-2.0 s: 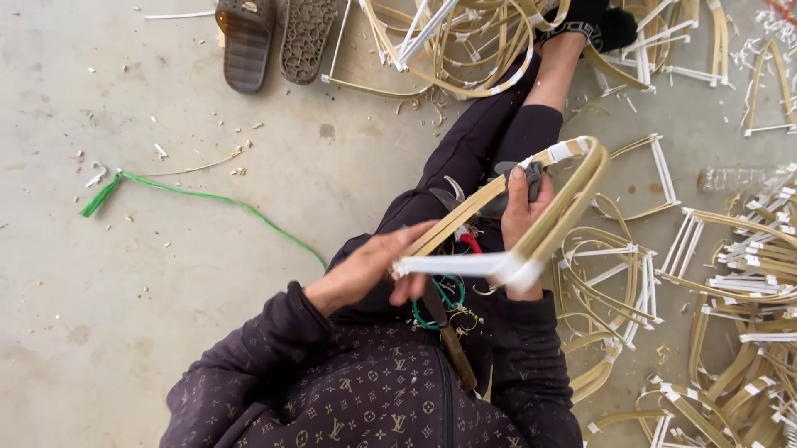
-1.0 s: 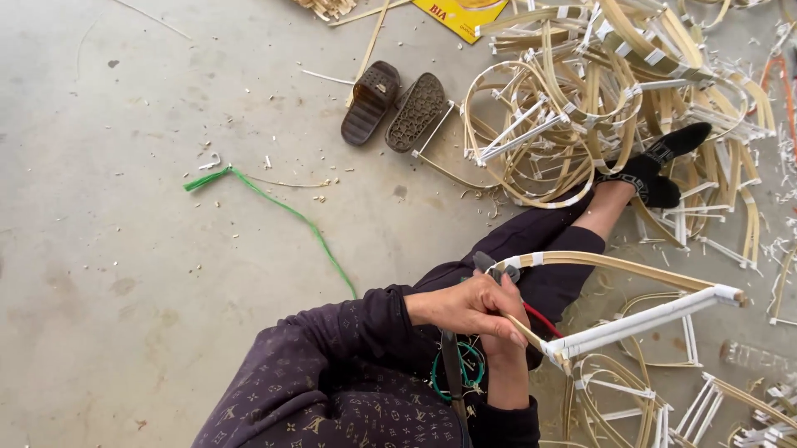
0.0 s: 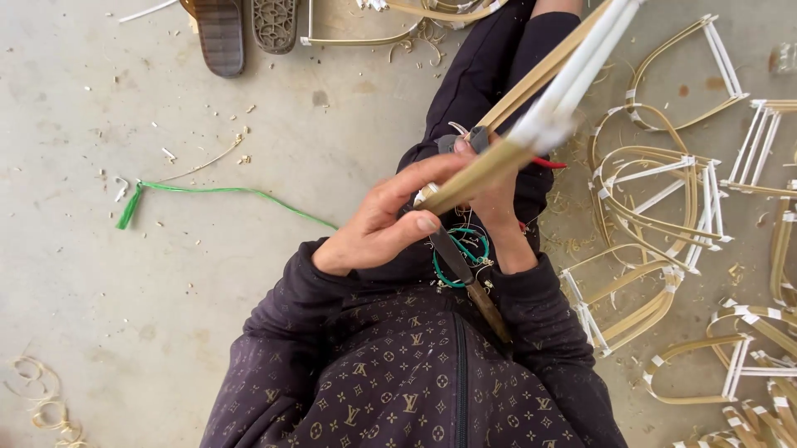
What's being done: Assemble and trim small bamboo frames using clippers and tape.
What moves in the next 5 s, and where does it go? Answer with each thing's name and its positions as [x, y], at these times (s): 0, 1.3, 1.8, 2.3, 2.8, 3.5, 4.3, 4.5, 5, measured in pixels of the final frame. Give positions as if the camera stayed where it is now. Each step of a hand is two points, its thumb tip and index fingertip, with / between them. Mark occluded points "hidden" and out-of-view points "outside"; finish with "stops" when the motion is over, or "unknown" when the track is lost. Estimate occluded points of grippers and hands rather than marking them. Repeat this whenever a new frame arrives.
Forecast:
U-shaped bamboo frame with white tape: [523, 118] outside outside outside hidden hidden hidden hidden hidden
U-shaped bamboo frame with white tape: [660, 199] [660, 199] [660, 199] [690, 159] [532, 168] [525, 175] [464, 95] [447, 112] [356, 203]
gray cloth with green edge: [467, 142] [500, 197] [583, 211] [662, 266] [531, 239] [516, 214] [514, 204] [501, 233] [497, 166]
left hand: [431, 217]/[462, 192] [382, 34]/outside [341, 96]/[348, 76] [416, 121]/[437, 114] [465, 183]/[506, 176] [435, 234]/[461, 222] [330, 93]/[349, 57] [335, 74]/[348, 29] [397, 124]/[413, 91]
right hand: [458, 146]/[464, 142] [479, 188]/[475, 173] [563, 214]/[598, 198] [641, 245]/[667, 241] [508, 240]/[516, 220] [514, 194]/[519, 161] [496, 189]/[504, 184] [467, 232]/[486, 218] [460, 177]/[483, 153]

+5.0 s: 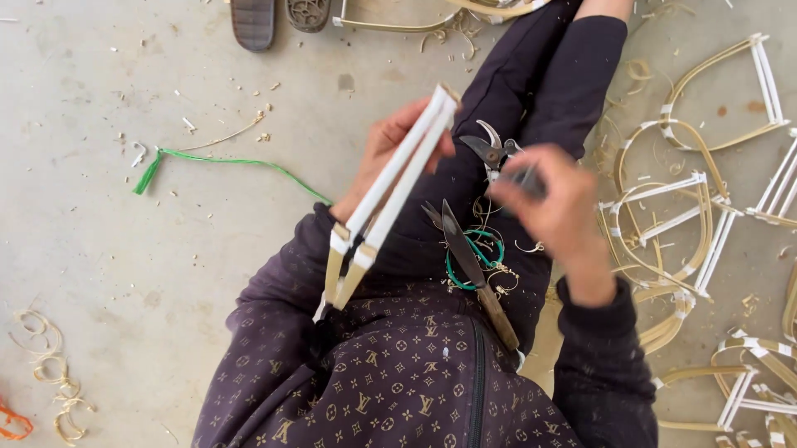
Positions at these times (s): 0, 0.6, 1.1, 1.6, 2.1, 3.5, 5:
U-shaped bamboo frame with white tape: [380, 205] [391, 316] [367, 331] [379, 284] [387, 290] [483, 240] [409, 293]
gray cloth with green edge: [526, 180] [541, 98] stops
red-handled pruning shears: [498, 156] [498, 156] [498, 156] [509, 152] [519, 209] [553, 173] [510, 230]
left hand: [428, 132]/[446, 100] [455, 238]/[469, 242] [445, 291]/[450, 291] [442, 211]/[461, 193] [444, 204]/[465, 191] [435, 296]/[488, 264] [469, 209]/[492, 193]
right hand: [486, 189]/[511, 167] [489, 240]/[486, 224] [458, 292]/[467, 304] [493, 190]/[520, 135] [516, 231]/[526, 192] [486, 194]/[500, 177] [505, 250]/[519, 200]

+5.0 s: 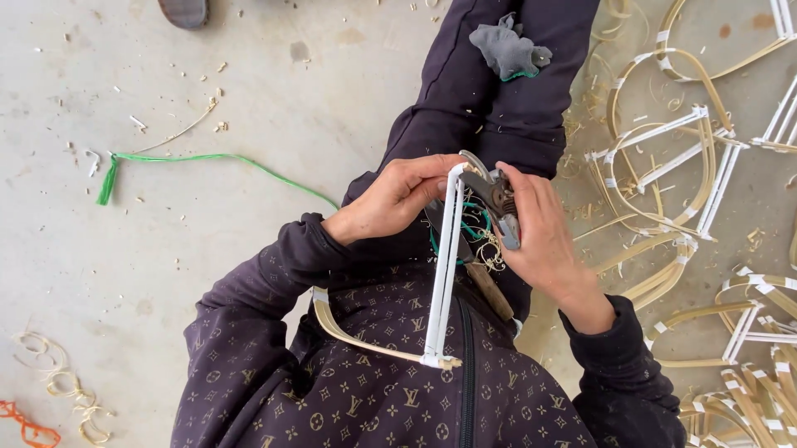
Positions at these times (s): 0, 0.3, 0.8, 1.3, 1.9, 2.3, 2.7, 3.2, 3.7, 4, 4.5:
U-shaped bamboo frame with white tape: [392, 280] [394, 285] [398, 227] [384, 165] [509, 186] [518, 182] [511, 222] [466, 240] [496, 266] [459, 260] [500, 225]
red-handled pruning shears: [494, 199] [495, 204] [531, 131] [526, 104] stops
wooden-handled knife: [479, 271] [479, 271] [479, 271] [462, 236] [458, 237] [491, 229] [458, 261] [498, 257] [450, 268] [457, 264] [441, 261]
left hand: [447, 181]/[471, 160] [447, 188]/[469, 168] [424, 146]/[448, 124] [393, 78]/[426, 59] [470, 89]/[494, 44] [428, 192]/[448, 187] [425, 214]/[447, 213] [366, 237]/[377, 232] [413, 230]/[428, 231] [374, 257]/[388, 259] [408, 224]/[423, 225]
right hand: [493, 219]/[502, 164] [492, 228]/[506, 170] [510, 159]/[541, 127] [432, 205]/[446, 182] [439, 198]/[426, 188] [472, 182]/[465, 169] [440, 239]/[446, 197] [484, 218]/[483, 192] [429, 243]/[423, 220] [441, 244]/[428, 242] [428, 250]/[422, 220]

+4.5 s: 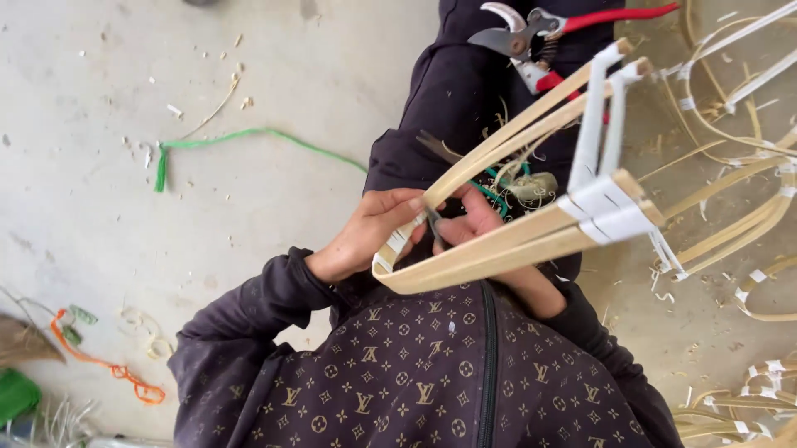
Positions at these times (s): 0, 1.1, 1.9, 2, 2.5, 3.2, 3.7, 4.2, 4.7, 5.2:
U-shaped bamboo frame with white tape: [523, 193] [471, 230] [452, 264] [452, 268] [508, 277] [496, 276] [499, 267] [538, 277] [477, 292] [455, 305]
wooden-handled knife: [448, 239] [460, 232] [450, 236] [454, 234] [463, 233] [458, 242] [524, 230] [472, 229] [483, 227] [457, 240]
left hand: [417, 201]/[438, 200] [391, 241]/[405, 246] [404, 232]/[423, 237] [399, 236]/[418, 242] [425, 209]/[448, 210] [406, 218]/[427, 220] [410, 207]/[435, 197] [412, 227]/[432, 228] [399, 223]/[420, 220] [409, 220]/[429, 229]
right hand: [443, 227]/[436, 195] [451, 220]/[447, 202] [443, 234]/[441, 214] [446, 236]/[442, 215] [452, 228]/[454, 193] [455, 226]/[457, 186] [519, 193]/[520, 162] [458, 222]/[456, 209] [485, 207]/[494, 168] [458, 231]/[448, 228]

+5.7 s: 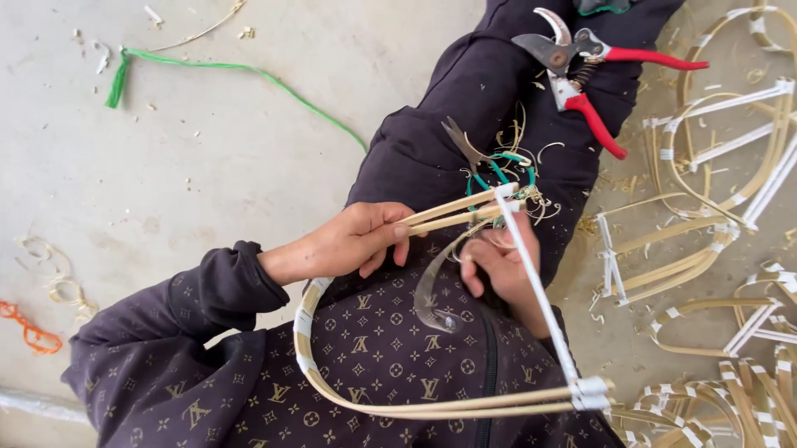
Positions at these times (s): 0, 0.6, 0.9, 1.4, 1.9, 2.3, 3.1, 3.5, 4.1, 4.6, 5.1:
U-shaped bamboo frame with white tape: [442, 317] [403, 338] [445, 291] [459, 194] [418, 98] [456, 102] [416, 92] [309, 60] [515, 187] [525, 136] [609, 209]
wooden-handled knife: [483, 261] [476, 264] [483, 236] [521, 206] [554, 194] [579, 184] [563, 177] [527, 239] [560, 213] [523, 242] [474, 238]
left hand: [403, 227]/[419, 238] [374, 249]/[392, 258] [399, 231]/[416, 240] [424, 197]/[443, 202] [463, 151]/[490, 153] [421, 110]/[440, 97] [440, 118]/[470, 109] [360, 40]/[356, 24] [401, 115]/[436, 147] [441, 146]/[460, 126] [466, 169]/[491, 162]
right hand: [478, 235]/[487, 216] [471, 241]/[461, 234] [463, 247]/[487, 201] [499, 202]/[511, 154] [531, 107]/[552, 56] [587, 104]/[647, 44] [595, 95]/[570, 42] [510, 165]/[482, 136] [562, 136]/[518, 123] [513, 197]/[503, 190] [468, 225]/[465, 182]

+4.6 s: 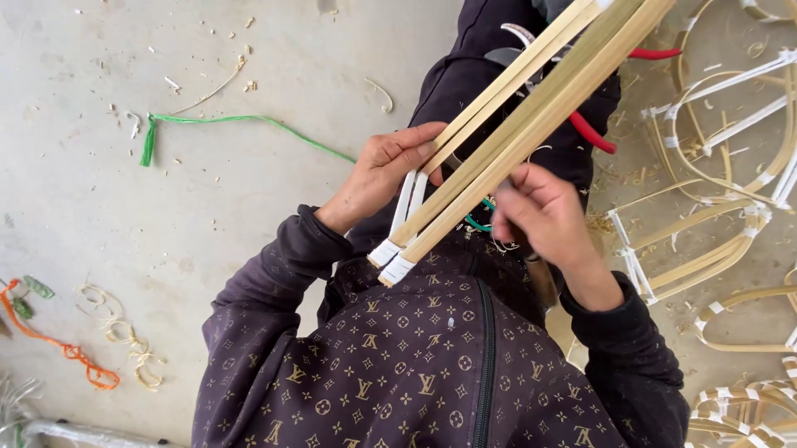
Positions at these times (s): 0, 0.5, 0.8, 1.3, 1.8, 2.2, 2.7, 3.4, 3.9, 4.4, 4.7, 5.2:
U-shaped bamboo frame with white tape: [511, 131] [599, 198] [569, 221] [587, 255] [559, 273] [587, 273] [581, 274] [597, 261] [598, 252] [592, 269] [583, 277] [533, 251]
wooden-handled knife: [517, 236] [467, 236] [454, 238] [452, 239] [516, 239] [456, 236] [450, 234] [454, 237] [486, 242] [458, 243] [465, 241] [506, 234]
left hand: [427, 147]/[446, 126] [453, 167]/[479, 159] [438, 172]/[464, 174] [428, 170]/[453, 167] [415, 178]/[437, 182] [429, 169]/[457, 171] [423, 176]/[446, 177] [429, 169]/[451, 170] [419, 168]/[445, 167] [424, 173]/[449, 174] [420, 174]/[443, 175] [424, 196]/[440, 199]
right hand: [503, 192]/[494, 185] [459, 223]/[455, 180] [444, 230]/[446, 193] [442, 232]/[443, 183] [513, 201]/[511, 175] [448, 229]/[454, 178] [445, 228]/[439, 186] [447, 230]/[450, 175] [481, 212]/[472, 175] [451, 228]/[446, 178] [453, 228]/[448, 180] [499, 193]/[504, 168]

